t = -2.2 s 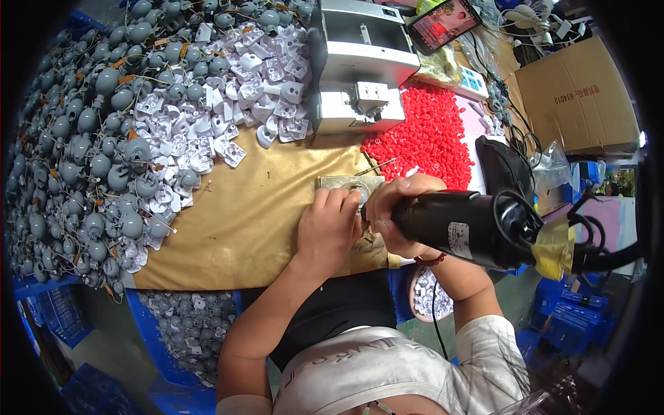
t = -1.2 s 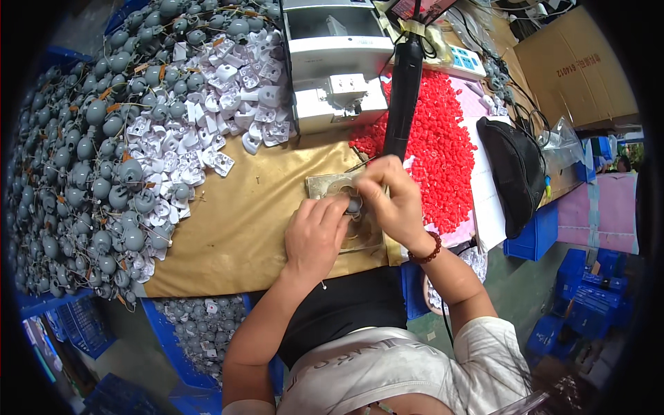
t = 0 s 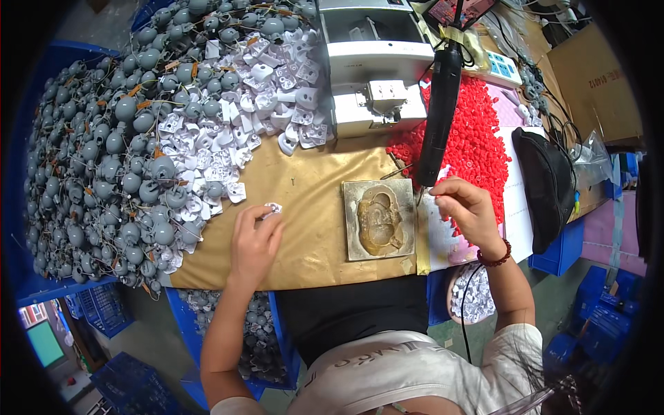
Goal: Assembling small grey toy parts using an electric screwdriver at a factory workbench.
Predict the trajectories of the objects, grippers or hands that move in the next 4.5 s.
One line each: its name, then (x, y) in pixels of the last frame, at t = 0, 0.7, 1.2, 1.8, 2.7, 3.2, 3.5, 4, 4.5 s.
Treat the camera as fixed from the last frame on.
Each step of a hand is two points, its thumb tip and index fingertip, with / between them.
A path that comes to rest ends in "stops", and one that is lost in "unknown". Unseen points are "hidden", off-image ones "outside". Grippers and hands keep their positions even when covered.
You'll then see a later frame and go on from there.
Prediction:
white plastic housing: (272, 210) (379, 214) (379, 214) (379, 214) (377, 210) (380, 211) (380, 211) (379, 209) (374, 211)
grey round toy part with cord: (163, 168) (163, 168) (243, 214) (360, 270) (395, 218) (411, 192) (407, 196) (401, 196) (385, 203)
left hand: (277, 221)/(279, 212) (303, 214)/(290, 189) (173, 178)/(172, 165) (370, 248)/(377, 240) (363, 247)/(376, 216) (370, 239)/(378, 215) stops
right hand: (437, 202)/(432, 195) (386, 227)/(386, 219) (397, 221)/(394, 200) (402, 238)/(393, 226) (410, 238)/(386, 216) (410, 204)/(408, 174) (410, 209)/(403, 191) (401, 210)/(394, 185) (391, 215)/(380, 188)

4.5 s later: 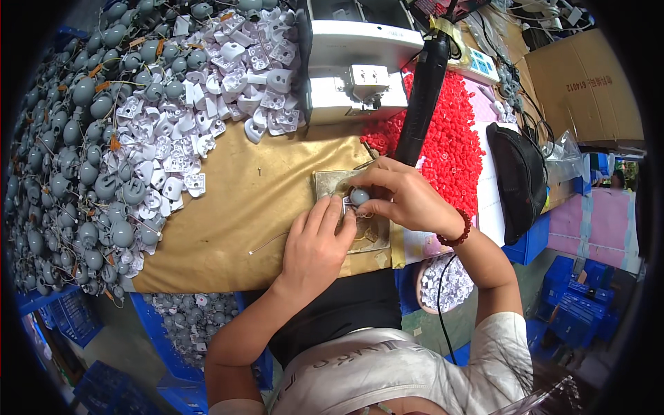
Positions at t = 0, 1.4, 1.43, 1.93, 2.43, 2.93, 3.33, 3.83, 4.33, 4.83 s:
black electric screwdriver: (422, 100) (396, 26) (399, 30) (479, 150) (485, 175) (475, 209) (472, 180) (421, 93) stops
white plastic housing: (348, 204) (360, 208) (360, 208) (358, 206) hidden hidden hidden hidden (290, 298) hidden
grey round toy part with cord: (359, 196) (357, 193) (357, 193) (354, 193) (354, 195) (355, 196) (354, 196) (361, 203) (279, 289) hidden
left hand: (341, 234)/(349, 214) (347, 217)/(352, 194) (347, 217)/(352, 194) (350, 216)/(353, 192) (350, 215)/(354, 193) (353, 214)/(355, 194) (350, 213)/(349, 192) (350, 223)/(354, 201) (277, 305)/(269, 284) (229, 307)/(226, 297)
right hand: (365, 208)/(353, 180) (357, 29)/(370, 20) (357, 42)/(371, 26) (369, 189)/(393, 119) (367, 201)/(401, 118) (373, 217)/(380, 176) (365, 202)/(398, 143) (398, 174)/(409, 148) (402, 187)/(397, 173) (423, 210)/(419, 203)

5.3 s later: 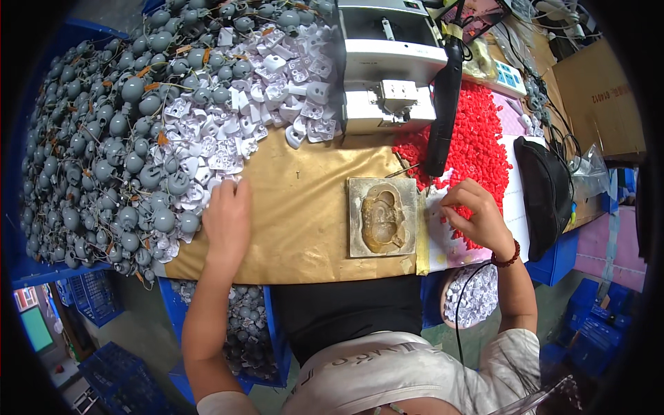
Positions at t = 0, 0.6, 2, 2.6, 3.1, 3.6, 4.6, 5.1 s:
white plastic housing: hidden (329, 205) (384, 211) (383, 212) (383, 212) (383, 212) (383, 212) (380, 207)
grey round toy part with cord: (164, 220) (164, 220) (164, 220) (158, 214) (275, 230) (350, 256) (367, 260) (405, 234)
left hand: (251, 202)/(247, 189) (365, 228)/(377, 219) (206, 233)/(183, 221) (172, 212)/(146, 199) (285, 256)/(280, 196) (358, 269)/(359, 238) (372, 268)/(376, 243) (370, 246)/(382, 214)
right hand: (446, 213)/(446, 208) (403, 224)/(406, 218) (393, 223)/(388, 207) (412, 200)/(410, 184) (404, 210)/(406, 175) (401, 227)/(389, 215) (396, 241)/(397, 230) (406, 237)/(389, 220)

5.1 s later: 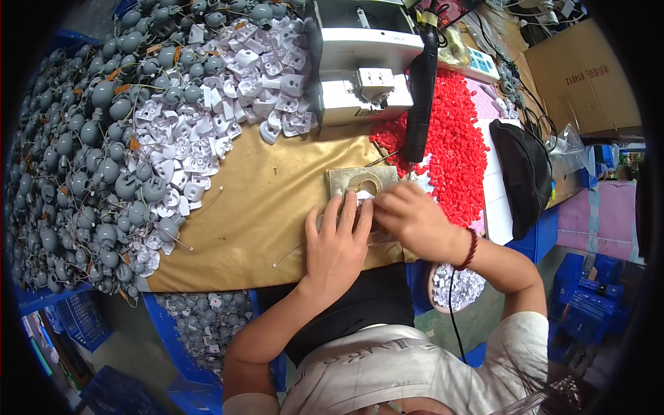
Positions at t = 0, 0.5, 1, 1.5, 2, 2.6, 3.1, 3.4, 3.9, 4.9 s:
black electric screwdriver: (421, 95) (421, 95) (421, 95) (421, 95) (484, 87) (401, 28) (477, 141) (486, 193) (480, 185) (421, 92)
grey round toy part with cord: (390, 223) (420, 196) (374, 195) (370, 188) (370, 190) (368, 190) (365, 188) (371, 191) (370, 189) (344, 240)
left hand: (355, 237)/(365, 204) (350, 234)/(362, 205) (353, 230)/(359, 210) (361, 214)/(366, 191) (363, 211)/(367, 190) (363, 211)/(364, 192) (362, 212)/(365, 192) (363, 211)/(366, 191) (363, 210)/(365, 190) (329, 257)/(333, 240)
right hand: (391, 225)/(373, 210) (419, 208)/(415, 192) (378, 212)/(371, 183) (374, 199)/(372, 166) (440, 96)/(472, 70) (362, 46)/(376, 20) (386, 179)/(415, 102) (386, 206)/(416, 147) (385, 198)/(410, 145) (373, 177)/(367, 176)

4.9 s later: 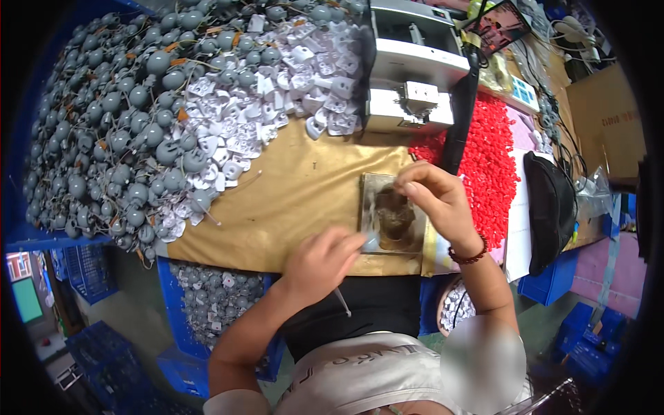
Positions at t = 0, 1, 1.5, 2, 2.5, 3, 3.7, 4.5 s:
white plastic housing: hidden (226, 227) (401, 211) (396, 208) stops
grey round toy part with cord: (194, 161) (194, 161) (194, 161) (194, 161) (199, 155) (247, 109) (351, 238) (366, 254)
left hand: (350, 256)/(358, 240) (230, 233)/(222, 228) (394, 223)/(396, 213) (240, 200)/(221, 183) (205, 165)/(195, 138) (232, 122)/(247, 72) (360, 248)/(361, 226) (369, 263)/(376, 245)
right hand: (406, 185)/(401, 184) (463, 230)/(462, 224) (449, 220)/(449, 213) (401, 225)/(398, 212) (418, 213)/(420, 191) (426, 198)/(430, 170) (416, 236)/(407, 221) (407, 235)/(392, 212)

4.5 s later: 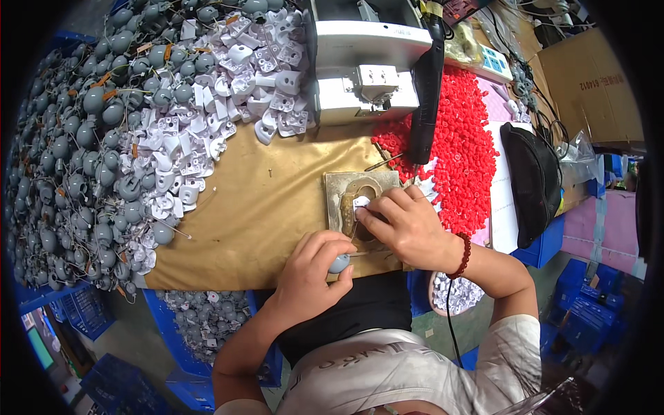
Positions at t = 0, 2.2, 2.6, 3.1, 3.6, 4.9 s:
black electric screwdriver: (426, 93) (426, 93) (426, 93) (426, 93) (426, 93) (402, 16)
grey round toy part with cord: (338, 261) (395, 211) (407, 209) (375, 201) (368, 194) (369, 195)
left hand: (344, 269)/(347, 251) (353, 240)/(360, 213) (353, 239)/(360, 215) (353, 237)/(359, 216) (357, 229)/(364, 201) (361, 219)/(363, 197)
right hand: (380, 233)/(361, 212) (394, 222)/(384, 203) (402, 224)/(392, 203) (377, 215)/(371, 194) (365, 209)/(376, 175) (361, 19)/(369, 14)

